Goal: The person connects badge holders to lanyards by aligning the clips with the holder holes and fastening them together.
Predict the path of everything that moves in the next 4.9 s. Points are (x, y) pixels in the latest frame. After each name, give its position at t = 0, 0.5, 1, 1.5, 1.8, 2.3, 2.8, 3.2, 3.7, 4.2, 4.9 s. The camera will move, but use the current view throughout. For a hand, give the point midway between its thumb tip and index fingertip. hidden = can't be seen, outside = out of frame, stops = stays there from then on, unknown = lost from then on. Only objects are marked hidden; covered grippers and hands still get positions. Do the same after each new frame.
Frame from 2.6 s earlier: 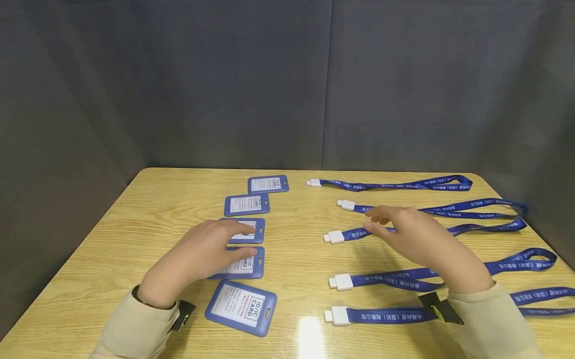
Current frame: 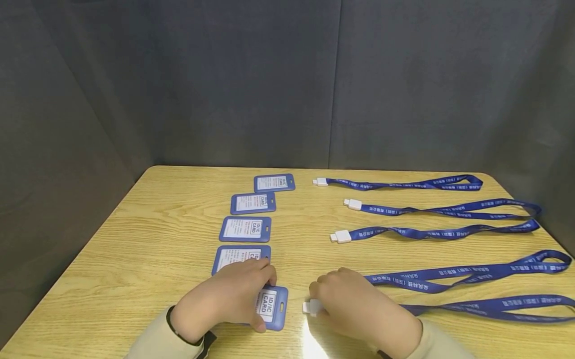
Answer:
blue lanyard with white clip: (442, 310) (431, 307) (429, 308) (431, 309) (431, 308) (428, 308) (426, 307) (425, 307) stops
right hand: (319, 302) (306, 298) (304, 296) (306, 297) (305, 298) (299, 300) (298, 298) (297, 296) (296, 295) stops

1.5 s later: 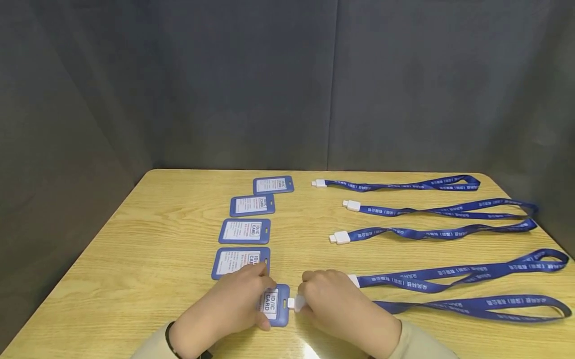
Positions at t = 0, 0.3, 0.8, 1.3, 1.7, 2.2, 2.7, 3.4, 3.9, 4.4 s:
left hand: (275, 302) (276, 300) (276, 299) (277, 300) (278, 300) (277, 300) (278, 300) (275, 300) (270, 286) (262, 261)
right hand: (306, 298) (305, 299) (298, 301) (298, 299) (296, 297) (295, 297) (294, 297) (291, 299) (299, 288) (325, 274)

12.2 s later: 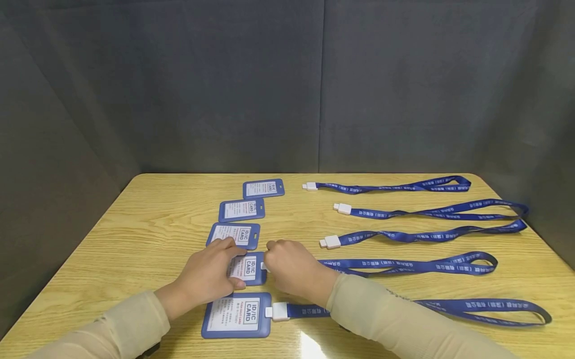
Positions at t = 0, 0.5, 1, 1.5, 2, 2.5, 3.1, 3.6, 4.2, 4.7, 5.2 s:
blue badge holder: (233, 236) (233, 236) (233, 236) (233, 236) (233, 236) (233, 236) (238, 237) (242, 238) stops
blue lanyard with white clip: (425, 237) (425, 237) (425, 237) (425, 237) (424, 238) (425, 238) (425, 239) (416, 241) (393, 239) (383, 239) (378, 237)
left hand: (248, 264) (249, 261) (247, 239) (249, 230) stops
right hand: (276, 263) (275, 265) (290, 255) (311, 244) (322, 237) (328, 237) (328, 240) (321, 239) (298, 239) (288, 236) (283, 233)

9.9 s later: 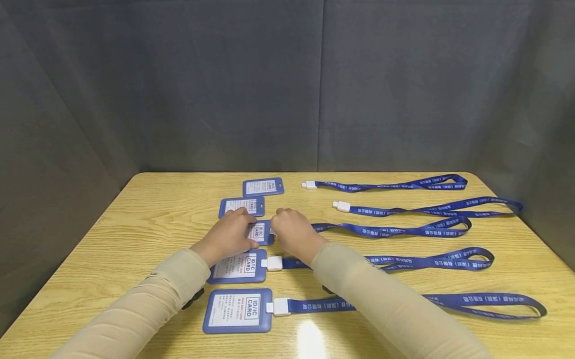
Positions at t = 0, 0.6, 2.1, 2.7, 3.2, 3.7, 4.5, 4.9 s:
blue badge holder: (242, 207) (242, 207) (242, 207) (241, 207) (244, 209) (247, 209) (253, 209) (255, 209)
blue lanyard with white clip: (429, 209) (429, 209) (429, 209) (430, 209) (430, 210) (426, 208) (406, 210) (395, 208)
left hand: (260, 230) (261, 230) (247, 205) (248, 204) (249, 205) (250, 205) (257, 207) (259, 206)
right hand: (280, 227) (279, 228) (308, 215) (335, 201) (340, 205) (334, 208) (314, 208) (303, 205)

